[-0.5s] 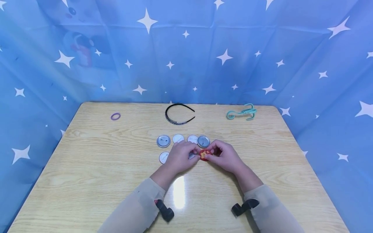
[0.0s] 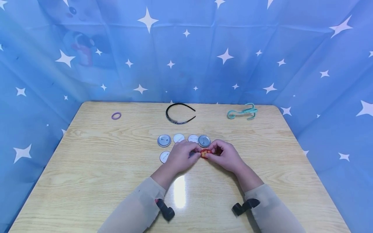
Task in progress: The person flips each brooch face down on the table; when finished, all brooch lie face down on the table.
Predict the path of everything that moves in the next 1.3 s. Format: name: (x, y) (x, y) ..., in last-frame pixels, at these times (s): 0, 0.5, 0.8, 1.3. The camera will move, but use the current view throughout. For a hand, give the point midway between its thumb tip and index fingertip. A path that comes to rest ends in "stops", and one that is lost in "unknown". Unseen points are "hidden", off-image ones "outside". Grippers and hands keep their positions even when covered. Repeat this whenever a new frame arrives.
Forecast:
right hand: (212, 153) (214, 154) (214, 157) (211, 163)

